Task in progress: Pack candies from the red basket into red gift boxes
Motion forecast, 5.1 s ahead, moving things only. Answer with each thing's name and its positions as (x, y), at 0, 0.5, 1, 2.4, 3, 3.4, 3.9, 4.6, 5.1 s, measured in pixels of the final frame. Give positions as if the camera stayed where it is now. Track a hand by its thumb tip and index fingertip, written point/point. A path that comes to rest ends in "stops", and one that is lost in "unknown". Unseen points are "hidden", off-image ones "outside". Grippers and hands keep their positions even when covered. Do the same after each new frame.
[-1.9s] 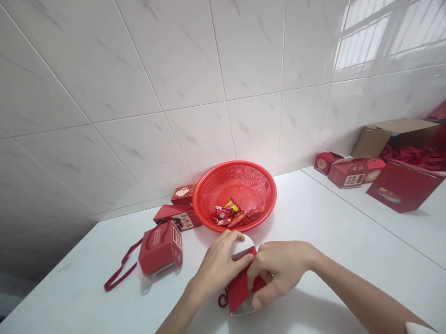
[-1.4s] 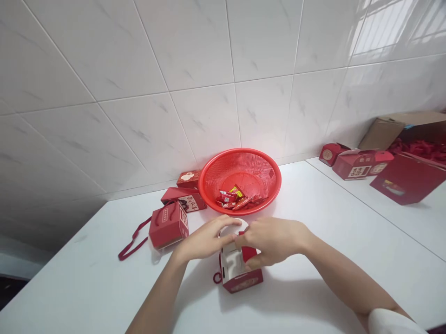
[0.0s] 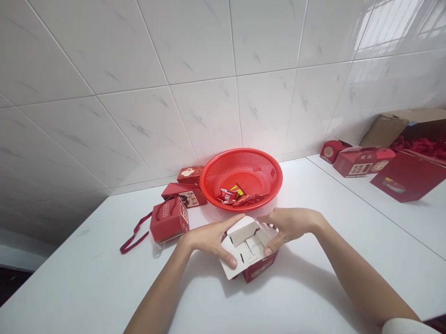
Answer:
left hand: (236, 271)/(248, 216) (237, 274)/(247, 212) (237, 274)/(248, 214) (242, 201)/(236, 210) (218, 227)/(226, 216) unknown
right hand: (266, 258)/(255, 234) (268, 257)/(254, 220) (268, 259)/(259, 214) (283, 240)/(278, 220) (282, 241)/(277, 228) (280, 243)/(275, 233) (279, 242)/(274, 238) (252, 189)/(254, 187) (254, 181)/(255, 182)

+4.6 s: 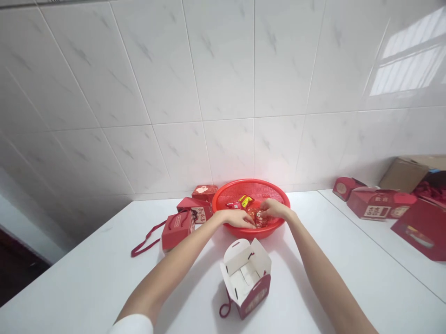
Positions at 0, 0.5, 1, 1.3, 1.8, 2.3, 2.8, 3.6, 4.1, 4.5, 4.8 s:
handful of red wrapped candies: hidden hidden hidden hidden (255, 207) (262, 202) (262, 200) (253, 216) (254, 211) (263, 194) (270, 189)
left hand: (252, 229)/(255, 228) (244, 235)/(252, 231) (244, 223)/(250, 223) (243, 215)/(249, 211) (245, 207)/(248, 205) (245, 201)/(245, 202) (254, 234)/(257, 230) (254, 240)/(253, 240) (255, 239)/(251, 238) (254, 233)/(255, 228) (249, 233)/(249, 234)
right hand: (259, 214)/(261, 213) (262, 207)/(263, 208) (257, 218)/(256, 204) (258, 227)/(253, 215) (256, 219)/(256, 218) (256, 198)/(265, 203) (256, 194)/(256, 201) (259, 226)/(251, 228) (256, 210)/(254, 211) (260, 192)/(263, 190) (270, 187)/(272, 188)

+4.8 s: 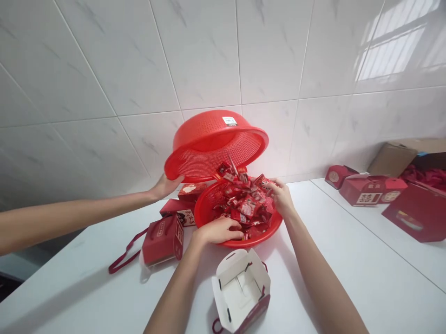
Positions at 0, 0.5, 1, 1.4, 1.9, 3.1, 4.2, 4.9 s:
handful of red wrapped candies: (263, 186) (267, 186) (269, 187) (269, 187) (267, 186) (260, 194) (257, 195) (256, 197)
left hand: (242, 235)/(243, 235) (234, 219)/(238, 213) (243, 235)/(251, 213) (240, 218)/(242, 219) (237, 199)/(229, 207) (245, 242)/(250, 231) (237, 206)/(238, 202) (234, 211)/(242, 207)
right hand: (263, 184)/(265, 184) (265, 183)/(266, 183) (266, 183)/(267, 184) (264, 183)/(265, 184) (259, 183)/(261, 185) (251, 191)/(252, 193) (250, 193)/(250, 194) (249, 195)/(249, 196)

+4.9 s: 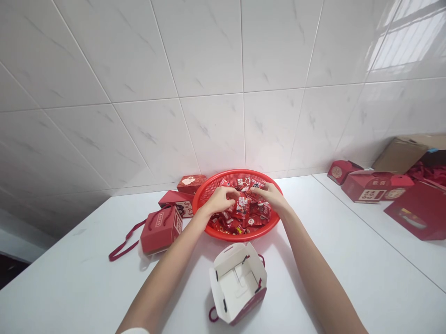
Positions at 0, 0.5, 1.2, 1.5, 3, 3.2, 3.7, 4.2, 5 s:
left hand: (232, 204)/(241, 201) (237, 235)/(239, 232) (241, 203)/(243, 197) (240, 203)/(242, 197) (246, 232)/(256, 229) (245, 228)/(251, 227) (245, 198)/(244, 195) (240, 196)/(239, 190) (243, 209)/(244, 196)
right hand: (249, 188)/(248, 190) (249, 190)/(249, 190) (250, 186)/(250, 187) (249, 187)/(250, 189) (250, 187)/(250, 187) (250, 185)/(251, 187) (252, 185)/(250, 186) (247, 197)/(247, 199) (246, 198)/(247, 201)

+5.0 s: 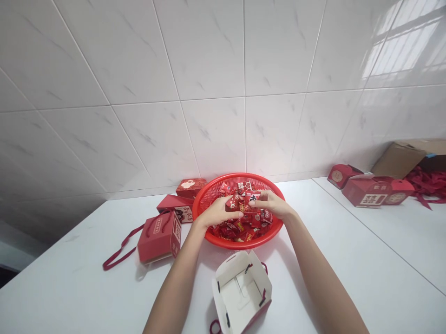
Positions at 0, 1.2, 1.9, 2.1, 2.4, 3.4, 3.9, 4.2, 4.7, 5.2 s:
handful of red wrapped candies: (255, 199) (254, 201) (258, 198) (257, 199) (256, 198) (258, 196) (258, 195) (263, 189) (259, 195) (251, 197)
left hand: (245, 214)/(246, 201) (240, 214)/(238, 213) (243, 213)/(242, 209) (243, 212)/(242, 210) (237, 206)/(239, 203) (244, 210)/(244, 202) (242, 207)/(244, 204) (236, 231)/(243, 224) (241, 233)/(237, 233) (245, 200)/(237, 207)
right hand: (249, 204)/(249, 206) (249, 207)/(245, 205) (249, 200)/(252, 203) (248, 199)/(256, 203) (248, 200)/(249, 201) (251, 198)/(250, 197) (253, 194)/(254, 195) (259, 181)/(257, 184) (251, 183)/(251, 188) (243, 192)/(243, 197)

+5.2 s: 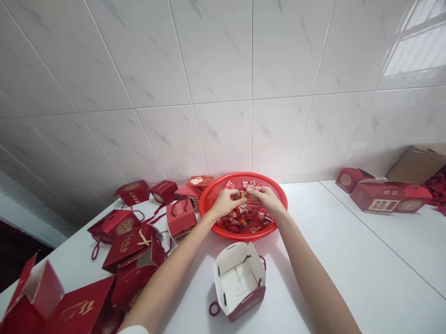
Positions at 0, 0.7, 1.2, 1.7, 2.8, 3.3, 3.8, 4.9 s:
handful of red wrapped candies: (254, 194) (259, 192) (257, 192) (252, 199) (262, 196) (275, 204) (246, 244) (240, 284)
left hand: (248, 197)/(240, 203) (238, 233)/(247, 226) (241, 203)/(244, 196) (239, 200)/(242, 190) (232, 193)/(236, 186) (231, 205)/(235, 210) (228, 263)/(227, 261) unknown
right hand: (246, 188)/(247, 194) (251, 182)/(255, 189) (252, 181)/(253, 190) (243, 191)/(244, 195) (249, 187)/(250, 194) (262, 192)/(260, 200) (235, 251)/(234, 256) (250, 268)/(250, 257)

